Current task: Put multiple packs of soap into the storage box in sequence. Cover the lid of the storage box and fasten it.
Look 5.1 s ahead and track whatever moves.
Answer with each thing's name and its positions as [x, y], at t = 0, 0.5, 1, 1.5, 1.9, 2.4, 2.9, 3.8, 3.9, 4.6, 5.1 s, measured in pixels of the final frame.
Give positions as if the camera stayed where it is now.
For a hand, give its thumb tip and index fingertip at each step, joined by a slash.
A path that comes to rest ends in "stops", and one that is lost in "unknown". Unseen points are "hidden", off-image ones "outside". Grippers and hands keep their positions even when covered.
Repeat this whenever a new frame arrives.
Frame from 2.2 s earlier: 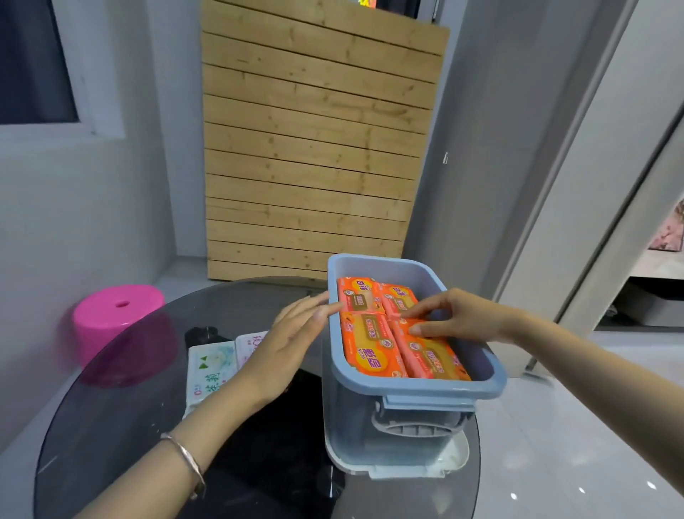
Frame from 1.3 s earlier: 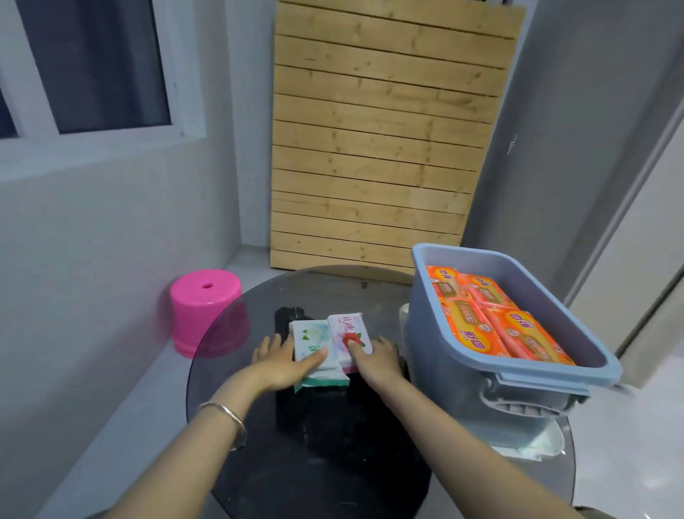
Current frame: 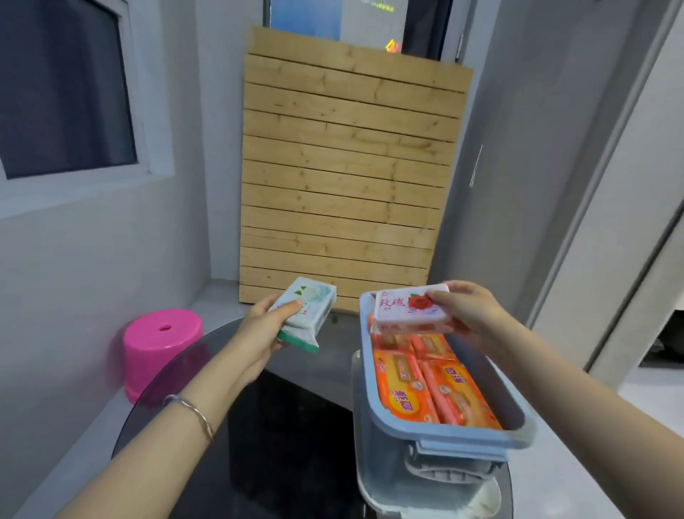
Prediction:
white and green soap pack: [305, 309] [365, 298] [431, 321] [427, 336] [292, 334] stops
white and pink rose soap pack: [411, 307] [302, 307] stops
blue plastic storage box: [433, 401] [433, 401] [433, 401] [433, 401] [431, 391] [431, 381] [301, 381] [290, 425] stops
white box lid with handle: [433, 494] [433, 494] [433, 494] [433, 494] [433, 494] [433, 494] [433, 494] [433, 494] [433, 494] [450, 416] [450, 259]
left hand: [301, 302]/[298, 294] [359, 287]/[358, 279] [428, 324]/[412, 293] [414, 331]/[400, 302] [397, 318]/[391, 317] [390, 306]/[384, 303] [275, 300]/[278, 301] [376, 378]/[374, 330] [400, 400]/[392, 350] [400, 399]/[390, 360] [384, 280]/[383, 288]
right hand: [425, 292]/[431, 289] [435, 283]/[432, 278] [437, 315]/[442, 308] [436, 331]/[442, 312] [471, 343]/[446, 339] [471, 322]/[441, 327] [353, 331]/[336, 330] [415, 404]/[397, 425] [406, 438]/[393, 444] [412, 462]/[397, 444] [576, 273]/[537, 246]

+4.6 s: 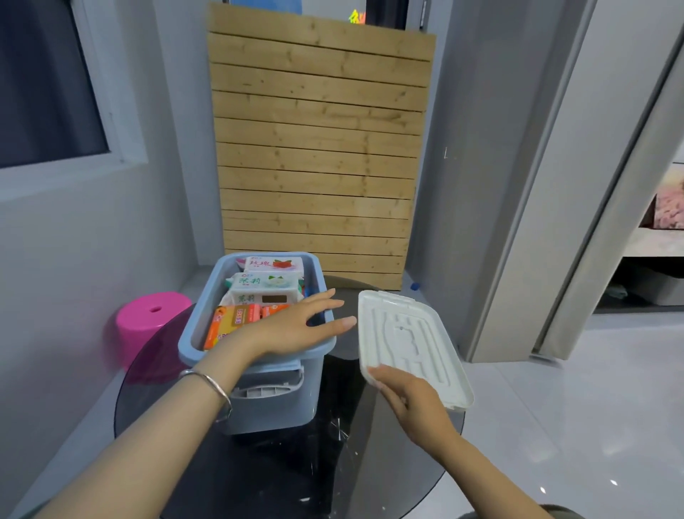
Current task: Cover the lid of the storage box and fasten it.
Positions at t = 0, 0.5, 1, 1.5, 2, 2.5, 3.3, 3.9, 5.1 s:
blue plastic storage box: [264, 342] [264, 342] [264, 342] [264, 342] [252, 370] [296, 347] [294, 329] [299, 316] [277, 329]
white box lid with handle: [411, 348] [394, 200] [259, 270] [255, 292] [254, 301] [294, 284] [301, 279] [304, 270] [291, 279]
left hand: [352, 320]/[350, 298] [335, 225]/[341, 238] [220, 271]/[226, 280] [221, 283]/[226, 297] [220, 290]/[233, 298] [256, 287]/[262, 292] [296, 290]/[293, 300] [255, 267]/[258, 276] [228, 291]/[235, 292]
right hand: [374, 381]/[362, 370] [477, 196]/[451, 179] [327, 279]/[330, 310] [325, 306]/[330, 346] [323, 328]/[337, 351] [361, 317]/[345, 352] [376, 291]/[383, 310] [372, 286]/[379, 279] [216, 259]/[232, 254]

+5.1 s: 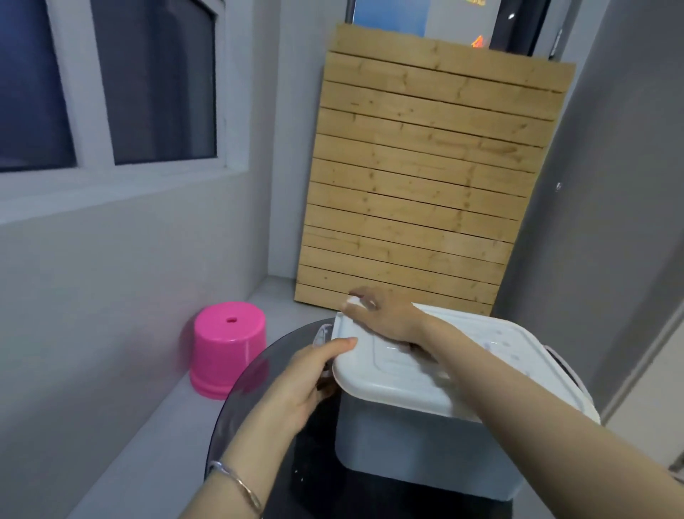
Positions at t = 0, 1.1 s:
left hand: [356, 348]/[356, 346] [350, 324]/[359, 304]
right hand: [340, 301]/[348, 293] [464, 292]/[456, 276]

